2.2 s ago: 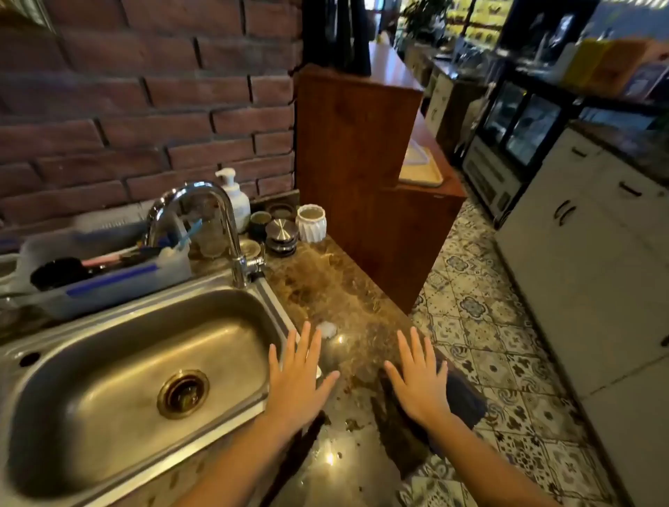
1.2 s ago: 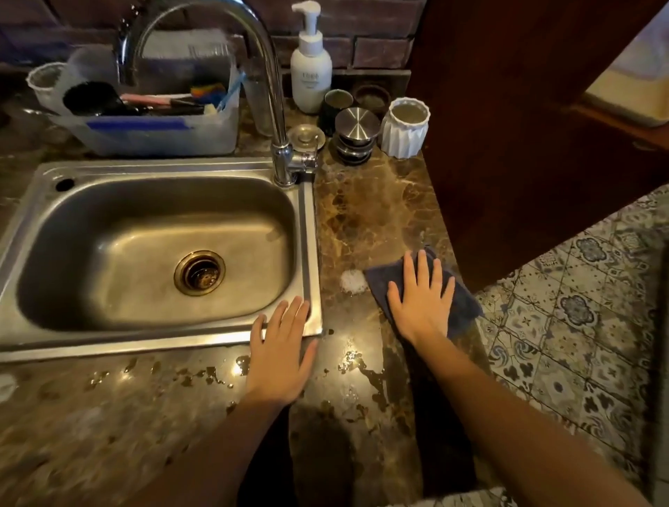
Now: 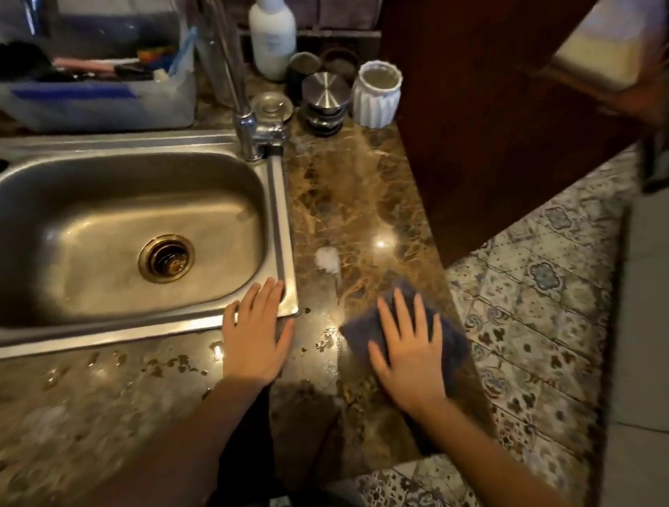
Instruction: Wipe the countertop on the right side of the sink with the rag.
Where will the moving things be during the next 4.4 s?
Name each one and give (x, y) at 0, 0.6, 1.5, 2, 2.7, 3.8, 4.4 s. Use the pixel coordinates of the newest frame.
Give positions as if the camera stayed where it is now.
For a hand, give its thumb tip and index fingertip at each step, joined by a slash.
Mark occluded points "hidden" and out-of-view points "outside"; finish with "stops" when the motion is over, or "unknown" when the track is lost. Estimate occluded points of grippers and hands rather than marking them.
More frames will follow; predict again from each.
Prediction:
dark blue-gray rag: (405, 337) (384, 201) (377, 375) (362, 203) (396, 349) (345, 200) (352, 349)
left hand: (290, 316)/(279, 286) (295, 312)/(280, 273) (294, 312)/(279, 277) (286, 303)/(278, 273) stops
right hand: (373, 341)/(384, 302) (353, 192)/(368, 175) (342, 401)/(332, 355) (332, 198)/(343, 173) (364, 352)/(371, 315) (311, 194)/(331, 171) (322, 372)/(325, 332)

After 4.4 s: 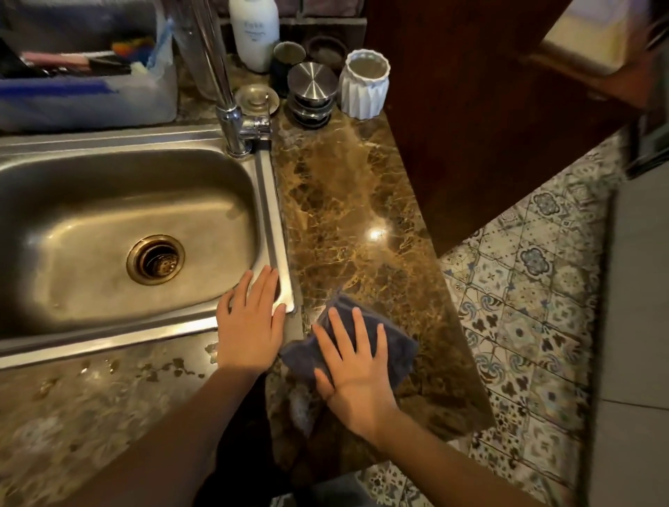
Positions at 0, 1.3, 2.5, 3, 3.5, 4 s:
dark blue-gray rag: (350, 345) (400, 303) (322, 396) (358, 365) (218, 434) (349, 371)
left hand: (280, 304)/(272, 276) (279, 303)/(273, 274) (202, 381)/(196, 332) (147, 381)/(148, 335) stops
right hand: (320, 370)/(322, 328) (369, 309)/(371, 273) (278, 401)/(297, 356) (317, 354)/(347, 316) (167, 469)/(182, 407) (304, 348)/(339, 321)

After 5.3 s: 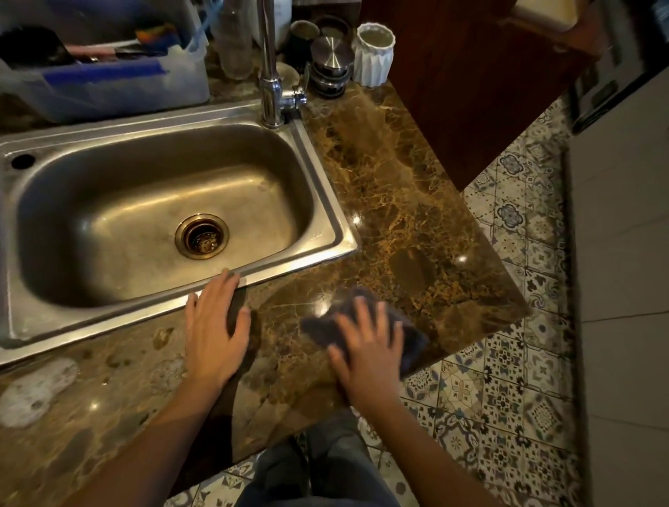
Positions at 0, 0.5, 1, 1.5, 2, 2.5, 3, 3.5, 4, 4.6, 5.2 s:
dark blue-gray rag: (363, 335) (348, 225) (329, 162) (354, 218) (321, 146) (350, 257) (351, 234) (351, 347) (451, 307) (493, 280) (374, 298)
left hand: (242, 302)/(235, 270) (248, 280)/(239, 268) (247, 277)/(240, 266) (247, 274)/(239, 267) (248, 274)/(239, 267) (247, 275)/(240, 269) (247, 275)/(241, 266) (250, 277)/(243, 258) (345, 329)/(351, 296) (340, 319)/(341, 287) (287, 325)/(275, 288)
right hand: (334, 344)/(340, 315) (321, 219)/(325, 195) (306, 158)/(313, 128) (332, 214)/(338, 180) (297, 144)/(306, 115) (327, 269)/(323, 240) (316, 239)/(333, 206) (318, 374)/(325, 327) (416, 292)/(436, 268) (461, 265)/(488, 245) (340, 308)/(347, 275)

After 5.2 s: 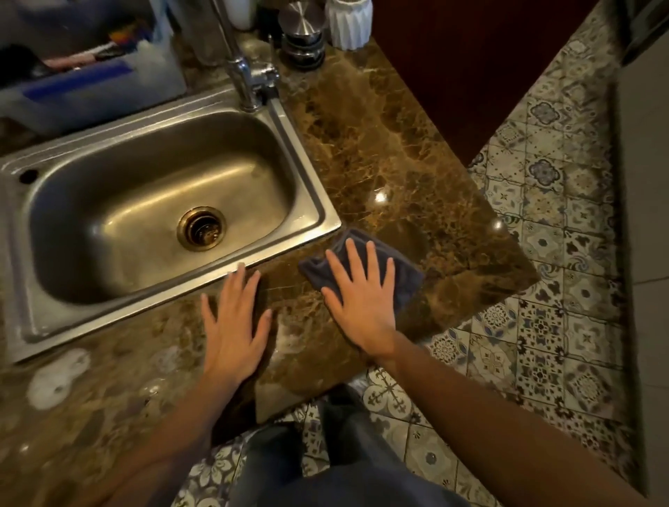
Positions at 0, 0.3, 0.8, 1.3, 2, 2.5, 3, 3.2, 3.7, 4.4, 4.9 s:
dark blue-gray rag: (362, 276) (325, 283) (198, 363) (280, 322) (287, 357) (221, 401) (308, 268) (201, 288) (254, 260) (305, 239) (303, 277)
left hand: (270, 308)/(258, 273) (140, 323)/(126, 293) (135, 304)/(143, 282) (145, 299)/(152, 281) (146, 300)/(152, 280) (146, 301)/(151, 279) (155, 310)/(150, 285) (150, 313)/(147, 294) (155, 312)/(148, 290) (148, 309)/(147, 288) (157, 296)/(155, 286)
right hand: (326, 288)/(333, 255) (284, 287)/(303, 256) (168, 405)/(162, 365) (238, 315)/(266, 284) (247, 347)/(280, 313) (196, 442)/(190, 393) (277, 250)/(299, 232) (160, 290)/(171, 279) (217, 257)/(235, 252) (269, 241)/(290, 215) (271, 278)/(296, 244)

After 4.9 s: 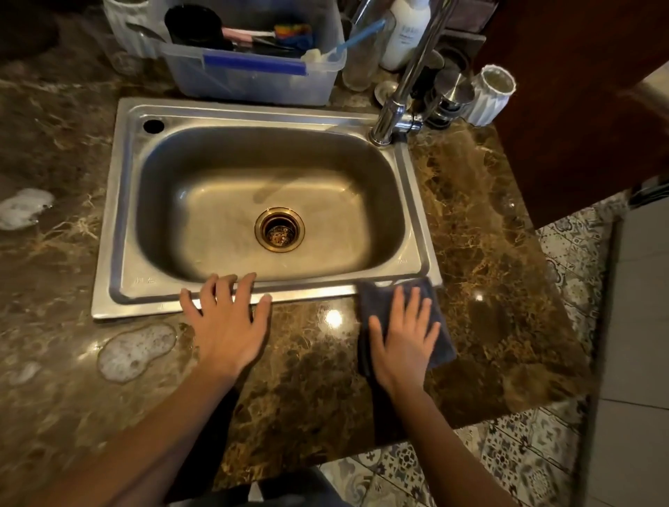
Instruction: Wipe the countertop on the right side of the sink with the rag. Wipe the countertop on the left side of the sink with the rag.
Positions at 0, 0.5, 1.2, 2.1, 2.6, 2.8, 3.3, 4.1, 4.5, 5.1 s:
dark blue-gray rag: (405, 324) (426, 199) (425, 189) (413, 306) (220, 426) (295, 355) (141, 441) (122, 444) (126, 397) (185, 383)
left hand: (261, 296)/(249, 282) (264, 296)/(251, 288) (265, 298)/(254, 288) (259, 300)/(246, 269) outside outside outside outside outside outside
right hand: (375, 316)/(400, 288) (402, 185)/(421, 170) (401, 174)/(418, 159) (388, 292)/(410, 270) (183, 477)/(186, 408) (254, 342)/(287, 307) (105, 485)/(104, 420) (94, 491)/(81, 429) (69, 396)/(104, 339) (139, 376)/(176, 331)

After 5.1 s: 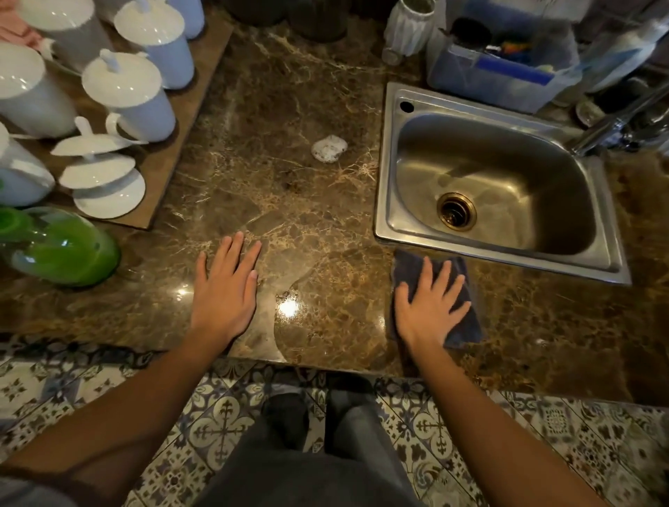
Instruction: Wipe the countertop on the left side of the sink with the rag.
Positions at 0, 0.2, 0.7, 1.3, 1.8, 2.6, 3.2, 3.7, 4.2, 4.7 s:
dark blue-gray rag: (435, 300) (352, 306) (436, 289) (340, 318) (253, 313) (236, 276) (263, 150) (340, 316) (330, 246) (335, 206)
left hand: (252, 269)/(253, 243) (250, 269)/(253, 242) (251, 269)/(247, 240) (212, 278)/(210, 247) (194, 270)/(201, 241) (206, 282)/(182, 239) (197, 278)/(192, 243) (239, 254)/(234, 231) (255, 242)/(252, 217) (263, 185)/(257, 159)
right hand: (402, 285)/(425, 261) (320, 318)/(326, 274) (405, 277)/(431, 250) (314, 343)/(308, 295) (232, 356)/(209, 309) (216, 321)/(192, 285) (232, 157)/(233, 126) (327, 355)/(299, 314) (302, 257)/(308, 221) (303, 203)/(338, 175)

